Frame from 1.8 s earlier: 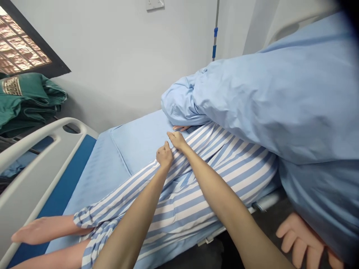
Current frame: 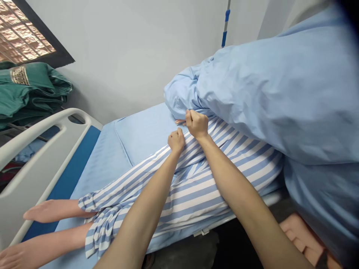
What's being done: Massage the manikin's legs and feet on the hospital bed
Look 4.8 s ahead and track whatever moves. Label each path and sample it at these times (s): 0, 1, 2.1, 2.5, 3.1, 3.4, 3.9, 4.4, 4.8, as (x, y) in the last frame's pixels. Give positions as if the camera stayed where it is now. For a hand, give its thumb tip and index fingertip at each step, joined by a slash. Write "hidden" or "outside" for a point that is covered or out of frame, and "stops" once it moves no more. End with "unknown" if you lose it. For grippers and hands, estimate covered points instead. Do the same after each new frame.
left hand: (178, 128)/(182, 136) (100, 183)/(106, 186) (90, 183)/(101, 185) (100, 184)/(108, 186) (90, 183)/(102, 184) (105, 185)/(113, 184) (103, 184)/(112, 184) (109, 176)/(120, 176) (111, 175)/(122, 177)

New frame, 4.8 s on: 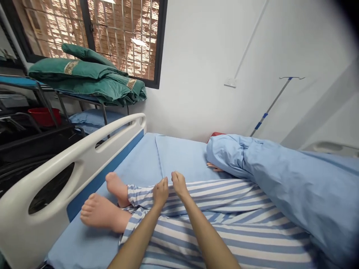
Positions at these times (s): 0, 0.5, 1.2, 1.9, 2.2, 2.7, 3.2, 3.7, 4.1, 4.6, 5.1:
left hand: (166, 180)/(168, 185) (173, 172)/(174, 181) (176, 177)/(177, 184) (185, 175)/(184, 183) (184, 177)/(183, 185) (188, 171)/(187, 180) (191, 178)/(190, 184) (192, 175)/(191, 183) (199, 174)/(199, 181) (201, 177)/(200, 184) (209, 170)/(208, 178)
right hand: (174, 174)/(173, 182) (177, 177)/(177, 183) (183, 173)/(182, 181) (188, 176)/(185, 182) (190, 170)/(190, 178) (192, 177)/(190, 184) (198, 175)/(196, 183) (197, 176)/(195, 184) unknown

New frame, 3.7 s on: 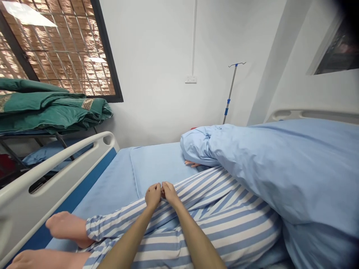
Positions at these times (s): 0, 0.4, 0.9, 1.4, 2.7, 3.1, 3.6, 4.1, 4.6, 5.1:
left hand: (159, 183)/(160, 191) (168, 179)/(170, 185) (171, 181)/(172, 189) (175, 172)/(177, 180) (186, 169)/(187, 176) (188, 171)/(188, 179) (191, 165)/(193, 172) (195, 171)/(196, 178) (197, 163)/(198, 169) (202, 166)/(203, 174)

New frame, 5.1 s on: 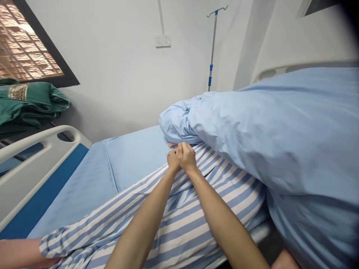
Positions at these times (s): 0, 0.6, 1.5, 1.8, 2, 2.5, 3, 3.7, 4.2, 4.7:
left hand: (180, 148)/(183, 156) (151, 162)/(151, 170) (69, 220)/(79, 218) (53, 215)/(73, 214) (51, 214)/(74, 213) (76, 212)/(87, 212) (70, 202)/(87, 207) (89, 206)/(98, 208) (84, 200)/(93, 210) (94, 201)/(102, 209)
right hand: (181, 146)/(178, 149) (185, 146)/(184, 152) (66, 211)/(69, 222) (70, 215)/(73, 224) (69, 216)/(72, 225) (69, 213)/(75, 221) (87, 207)/(87, 217) (87, 207)/(92, 215) (96, 204)/(100, 213) (101, 194)/(105, 202)

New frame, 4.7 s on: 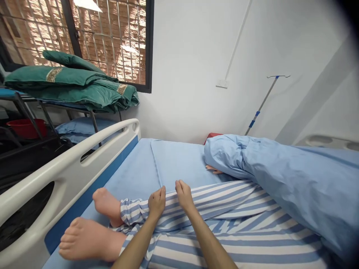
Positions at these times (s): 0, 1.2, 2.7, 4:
left hand: (164, 188)/(165, 198) (172, 183)/(174, 194) (189, 177)/(189, 187) (198, 179)/(199, 188)
right hand: (174, 185)/(174, 194) (184, 183)/(183, 192) (194, 184)/(195, 191) (203, 182)/(202, 189)

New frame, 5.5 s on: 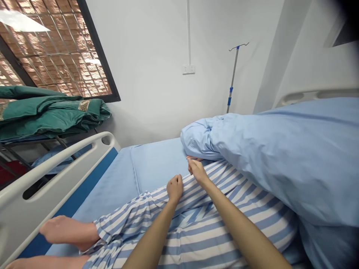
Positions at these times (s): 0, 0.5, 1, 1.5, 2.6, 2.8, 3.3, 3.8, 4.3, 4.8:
left hand: (180, 175)/(182, 183) (183, 170)/(184, 178) (191, 169)/(193, 179) (194, 171)/(192, 179) (196, 178)/(192, 185) (167, 196)/(160, 205) (100, 245)/(99, 261) (87, 255)/(92, 258) (89, 244)/(91, 253) (102, 244)/(107, 246)
right hand: (189, 162)/(190, 172) (193, 169)/(194, 177) (193, 166)/(194, 174) (203, 166)/(203, 175) (207, 164)/(208, 172) (207, 164)/(209, 172) (188, 178)/(191, 186) (111, 245)/(118, 250) (113, 245)/(120, 247) (117, 240)/(119, 252)

